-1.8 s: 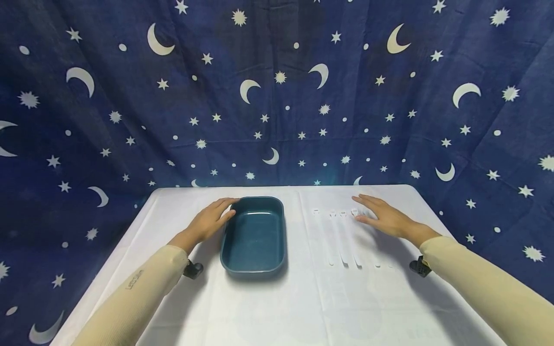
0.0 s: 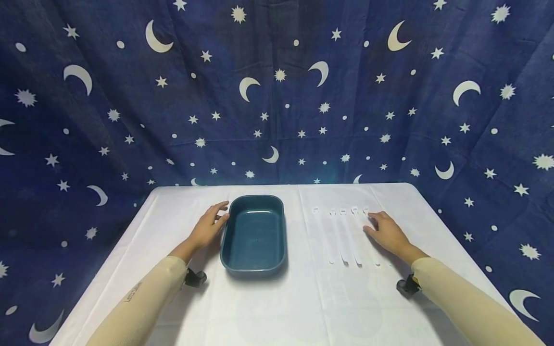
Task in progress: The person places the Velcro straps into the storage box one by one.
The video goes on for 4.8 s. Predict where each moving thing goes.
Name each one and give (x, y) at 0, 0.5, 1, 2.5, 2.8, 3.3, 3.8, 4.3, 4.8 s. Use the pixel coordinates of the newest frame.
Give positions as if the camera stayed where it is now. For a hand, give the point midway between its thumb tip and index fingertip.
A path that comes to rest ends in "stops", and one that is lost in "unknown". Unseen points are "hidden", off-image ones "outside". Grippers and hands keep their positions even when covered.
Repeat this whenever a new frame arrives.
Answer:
right hand: (370, 221) (376, 227) (376, 227) (377, 230) stops

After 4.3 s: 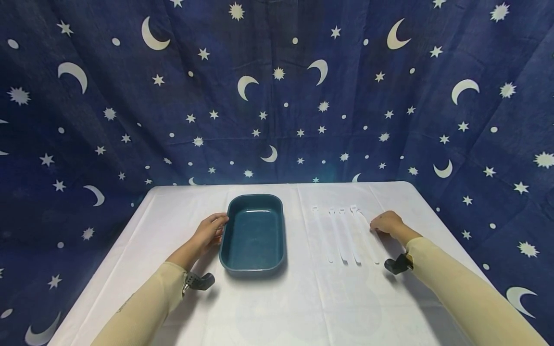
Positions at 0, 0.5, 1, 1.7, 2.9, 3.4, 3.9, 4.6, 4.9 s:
white Velcro strap: (374, 233) (374, 232) (374, 230) (374, 226) (370, 216) (366, 207) (362, 199) (349, 197) (342, 198)
right hand: (378, 230) (379, 232) (378, 229) (380, 228) (375, 217) (374, 209) (371, 200) (354, 198) (346, 199)

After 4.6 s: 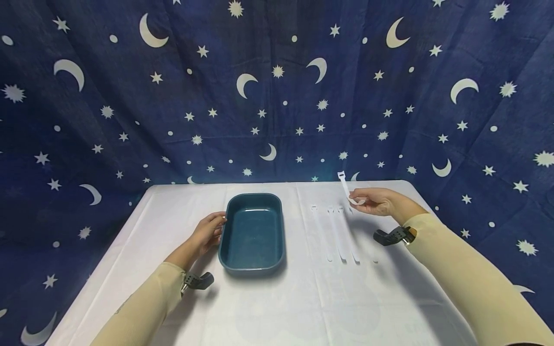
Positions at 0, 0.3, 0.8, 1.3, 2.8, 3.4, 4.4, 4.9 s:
white Velcro strap: (349, 196) (342, 197) (328, 198) (315, 203) (281, 212) (263, 214) (247, 224) (244, 227)
right hand: (353, 197) (346, 198) (332, 202) (320, 205) (285, 213) (265, 217) (250, 228) (245, 232)

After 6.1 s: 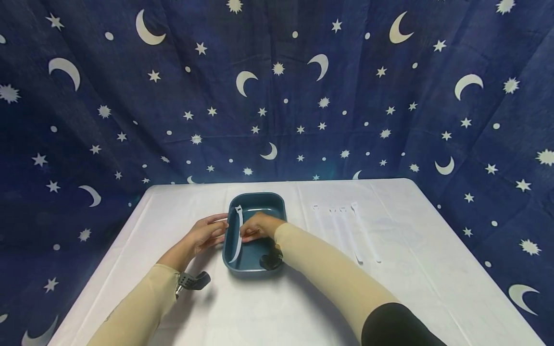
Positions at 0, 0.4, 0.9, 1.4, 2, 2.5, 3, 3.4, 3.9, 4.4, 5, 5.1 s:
right hand: (242, 237) (242, 238) (243, 239) (245, 232) (262, 211) (294, 201) (332, 195) (357, 205) (367, 218) (368, 222) stops

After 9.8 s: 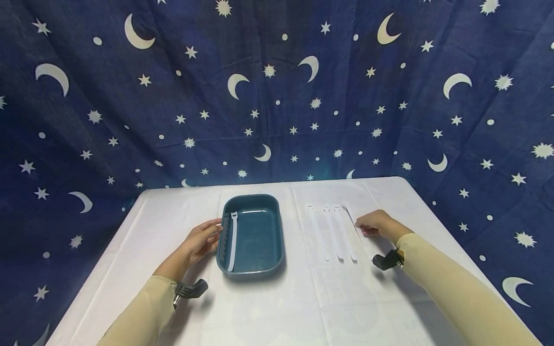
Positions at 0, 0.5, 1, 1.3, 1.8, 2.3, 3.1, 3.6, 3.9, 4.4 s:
white Velcro strap: (357, 228) (355, 224) (347, 220) (340, 218) (332, 215) (318, 212) (293, 217) (282, 222) (277, 222) (267, 221)
right hand: (361, 226) (357, 223) (350, 219) (343, 219) (334, 215) (321, 214) (296, 215) (284, 220) (280, 220) (270, 221)

